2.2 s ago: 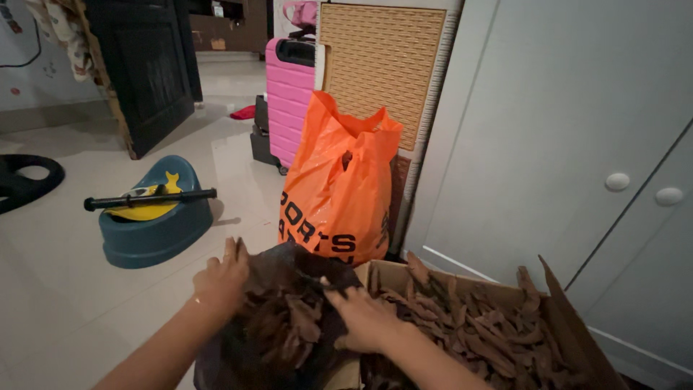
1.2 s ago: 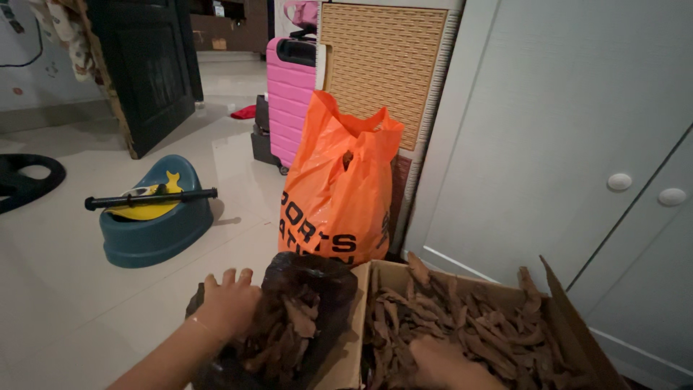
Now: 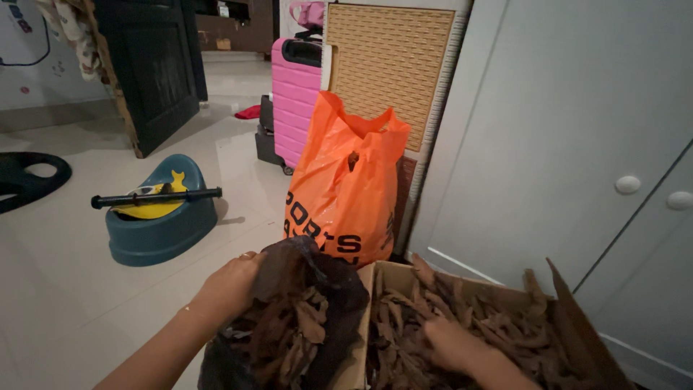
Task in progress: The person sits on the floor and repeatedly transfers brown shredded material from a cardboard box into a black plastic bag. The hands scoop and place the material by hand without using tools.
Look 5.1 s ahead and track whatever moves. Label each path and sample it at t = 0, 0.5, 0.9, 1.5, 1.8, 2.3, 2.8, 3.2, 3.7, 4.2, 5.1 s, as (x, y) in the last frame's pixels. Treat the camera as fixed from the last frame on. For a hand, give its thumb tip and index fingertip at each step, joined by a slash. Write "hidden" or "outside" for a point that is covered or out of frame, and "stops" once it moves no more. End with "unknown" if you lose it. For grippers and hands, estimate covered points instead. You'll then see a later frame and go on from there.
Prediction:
brown shredded strip: hidden hidden hidden (378, 285) (320, 344) hidden hidden hidden hidden hidden hidden
brown shredded strip: hidden hidden hidden hidden hidden (448, 339) (332, 304) hidden hidden hidden hidden
brown shredded strip: hidden hidden hidden hidden hidden hidden hidden hidden (449, 351) (342, 294) hidden
left hand: (244, 283)/(262, 256) (257, 299)/(274, 260) (257, 290)/(274, 260) (265, 283)/(277, 257) (264, 284)/(279, 262) (263, 283)/(275, 262) (259, 285)/(274, 260) (261, 295)/(279, 261) (251, 291)/(272, 261) stops
right hand: (437, 354)/(437, 350) (431, 346)/(441, 345) (442, 371)/(443, 370) (383, 286)/(377, 290) (376, 293)/(372, 293) (466, 373)/(463, 373) (365, 281)/(353, 283) (454, 367)/(449, 351) (463, 383)/(467, 376) (358, 284)/(353, 274) (382, 298)/(392, 306)

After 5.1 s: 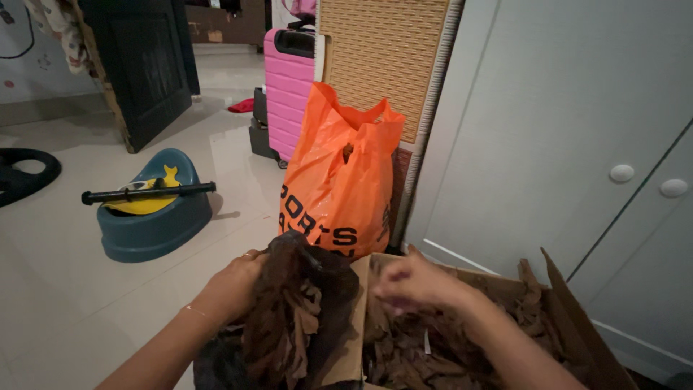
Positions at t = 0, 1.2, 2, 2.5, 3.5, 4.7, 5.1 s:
left hand: (251, 285)/(270, 256) (248, 284)/(267, 257) (332, 287)/(335, 263) (293, 321)/(295, 308) (307, 334)/(305, 325) (342, 320)/(351, 297) (300, 326)/(300, 306)
right hand: (378, 292)/(387, 300) (363, 280)/(359, 274) (384, 303)/(387, 301) (387, 329)/(385, 329) (383, 302)/(380, 309) (352, 289)/(349, 293) (371, 359)/(367, 339)

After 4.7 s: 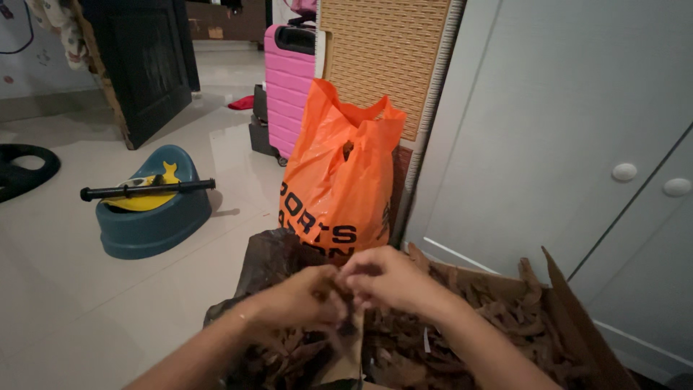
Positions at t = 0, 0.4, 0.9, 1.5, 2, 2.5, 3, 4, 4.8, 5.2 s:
wide brown shredded strip: hidden hidden hidden hidden hidden hidden hidden (429, 282) (380, 259) (318, 323)
left hand: (341, 318)/(349, 294) (298, 323)/(298, 303) (362, 296)/(363, 276) (302, 327)/(302, 317) (372, 304)/(368, 270) (283, 317)/(293, 278) (319, 271)/(330, 236) (291, 264)/(308, 245) (294, 261)/(315, 244) (282, 264)/(304, 244)
right hand: (351, 286)/(348, 290) (369, 356)/(365, 336) (355, 267)/(358, 260) (409, 365)/(404, 352) (343, 288)/(348, 291) (425, 351)/(408, 344) (399, 361)/(400, 352) (422, 305)/(421, 286) (398, 269)/(398, 261) (385, 291)/(382, 286)

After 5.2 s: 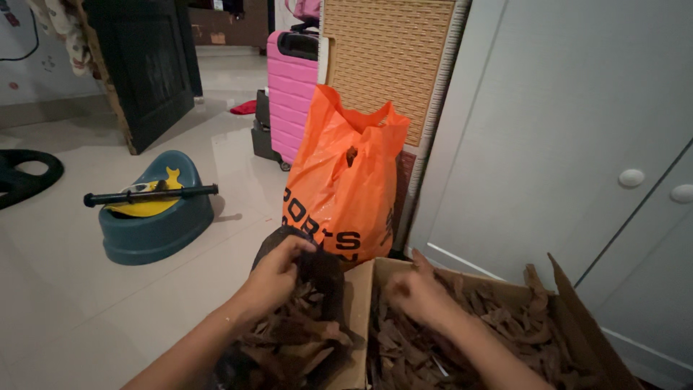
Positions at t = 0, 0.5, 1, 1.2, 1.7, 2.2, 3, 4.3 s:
long brown shredded strip: hidden (394, 312) (365, 288) (320, 328) (316, 340) (316, 340) hidden hidden
brown shredded strip: hidden hidden hidden hidden (465, 314) (346, 303) hidden hidden
left hand: (289, 271)/(311, 252) (322, 321)/(324, 304) (316, 323)/(317, 308) (294, 309)/(296, 292) (291, 294)/(305, 275) (293, 285)/(313, 257) (290, 318)/(303, 289) (287, 289)/(305, 276)
right hand: (392, 299)/(388, 294) (420, 342)/(403, 325) (388, 271)/(381, 273) (331, 317)/(328, 306) (465, 339)/(457, 333) (358, 325)/(354, 306) (364, 302)/(354, 287) (403, 324)/(402, 322)

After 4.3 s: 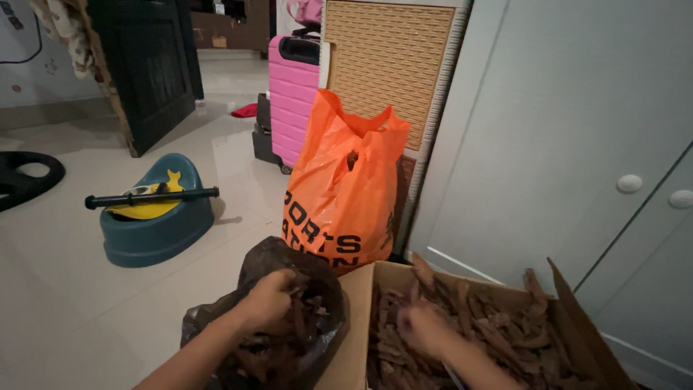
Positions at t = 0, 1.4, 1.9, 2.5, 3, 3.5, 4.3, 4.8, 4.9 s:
left hand: (284, 292)/(302, 279) (278, 293)/(301, 277) (294, 283)/(304, 275) (279, 283)/(293, 262) (289, 282)/(296, 271) (273, 282)/(283, 258) (284, 281)/(294, 267) (282, 278)/(297, 262) (284, 279)/(300, 262)
right hand: (401, 327)/(400, 325) (398, 356)/(388, 347) (383, 294)/(389, 294) (391, 343)/(386, 336) (397, 327)/(402, 324) (380, 292)/(380, 280) (405, 313)/(404, 302) (306, 307)/(311, 312) (314, 303)/(319, 311)

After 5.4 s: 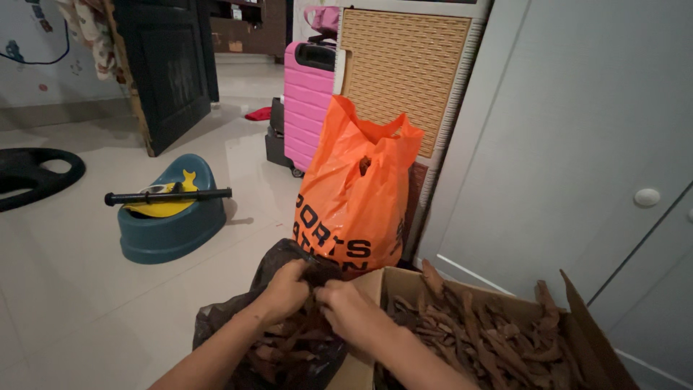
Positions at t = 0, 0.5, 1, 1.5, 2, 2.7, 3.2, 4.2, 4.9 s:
handful of brown shredded strips: hidden hidden hidden hidden hidden (446, 373) (385, 330) (304, 333) hidden
left hand: (300, 283)/(316, 265) (305, 289)/(315, 278) (303, 294)/(313, 284) (292, 278)/(299, 262) (373, 342)/(358, 349) outside/(450, 386) (371, 329)/(366, 317) (301, 287)/(297, 255) (353, 284)/(351, 292)
right hand: (325, 312)/(320, 305) (404, 277)/(413, 275) (414, 333)/(420, 334) (366, 289)/(369, 288) (454, 377)/(462, 375) (497, 348)/(491, 348) (426, 298)/(421, 304) (397, 317)/(388, 297) (372, 327)/(372, 313)

